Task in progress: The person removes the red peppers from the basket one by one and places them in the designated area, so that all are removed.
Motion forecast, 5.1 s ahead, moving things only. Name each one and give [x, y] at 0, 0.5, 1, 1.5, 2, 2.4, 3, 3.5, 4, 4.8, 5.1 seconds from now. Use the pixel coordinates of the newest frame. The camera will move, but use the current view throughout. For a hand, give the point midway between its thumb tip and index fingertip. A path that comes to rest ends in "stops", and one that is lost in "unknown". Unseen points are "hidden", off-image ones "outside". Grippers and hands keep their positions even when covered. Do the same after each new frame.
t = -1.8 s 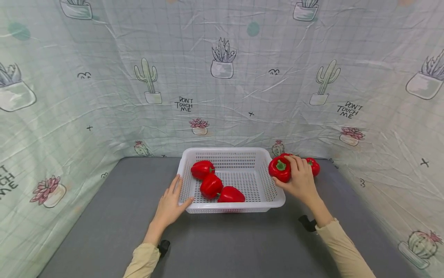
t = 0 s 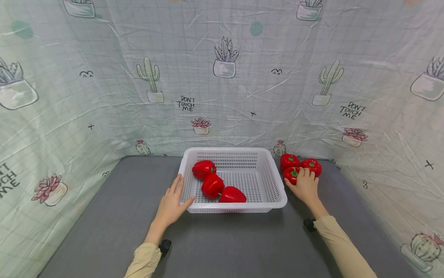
right hand: [293, 175] [293, 178] [293, 181] [294, 180] [294, 178] [292, 173] [284, 164] [265, 153] [236, 156] [217, 171] [215, 170]

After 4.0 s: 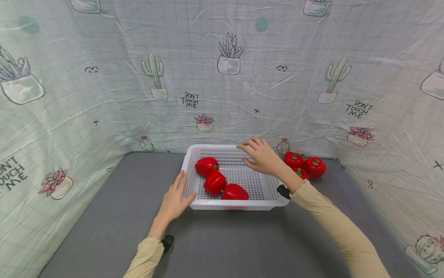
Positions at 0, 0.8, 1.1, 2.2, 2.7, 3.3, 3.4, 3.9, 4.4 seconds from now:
red bell pepper: [207, 166] [207, 166] [207, 166] [206, 167] [210, 166] [213, 166] [213, 166] [217, 165] [223, 165]
right hand: [239, 154] [220, 169] [217, 168] [207, 166] [212, 166] [214, 167] [214, 167] [216, 168] [219, 170]

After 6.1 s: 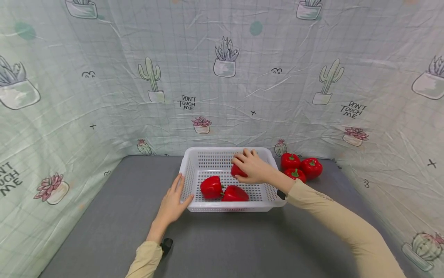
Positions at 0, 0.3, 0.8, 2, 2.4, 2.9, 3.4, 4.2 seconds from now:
red bell pepper: [240, 168] [246, 170] [262, 173] [295, 179] [312, 182] [321, 181] [322, 179] [316, 182]
right hand: [233, 171] [239, 174] [254, 176] [290, 177] [306, 179] [318, 179] [318, 177] [312, 178]

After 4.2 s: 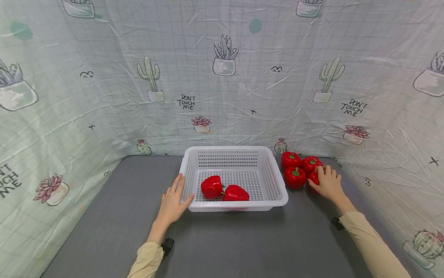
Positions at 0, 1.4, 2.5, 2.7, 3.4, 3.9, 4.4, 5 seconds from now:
right hand: [313, 177] [313, 183] [313, 183] [309, 180] [284, 182] [258, 187] [245, 185] [230, 185]

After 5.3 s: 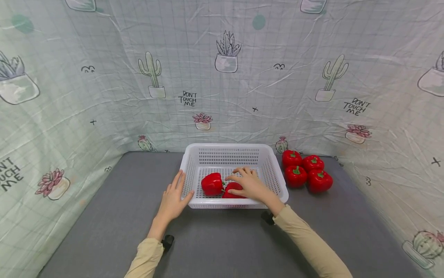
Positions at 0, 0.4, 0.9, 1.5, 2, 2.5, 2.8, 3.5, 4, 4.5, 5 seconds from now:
red bell pepper: [235, 191] [235, 191] [235, 190] [234, 185] [233, 183] [234, 179] [238, 179] [249, 177] [265, 178] [279, 180] [294, 182]
right hand: [226, 187] [226, 192] [229, 192] [230, 189] [230, 187] [232, 183] [233, 181] [245, 178] [262, 181] [277, 182] [292, 184]

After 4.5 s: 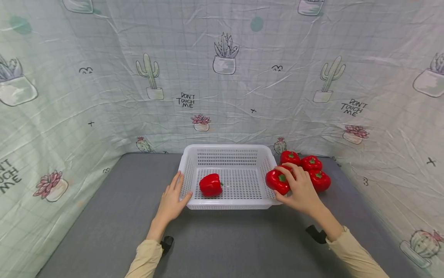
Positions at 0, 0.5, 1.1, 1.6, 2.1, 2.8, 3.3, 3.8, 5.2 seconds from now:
red bell pepper: [277, 181] [292, 182] [302, 192] [300, 194] [299, 194] [299, 194] [300, 193] [299, 193] [295, 194]
right hand: [275, 182] [290, 184] [300, 193] [298, 195] [297, 195] [297, 197] [297, 195] [297, 195] [285, 182]

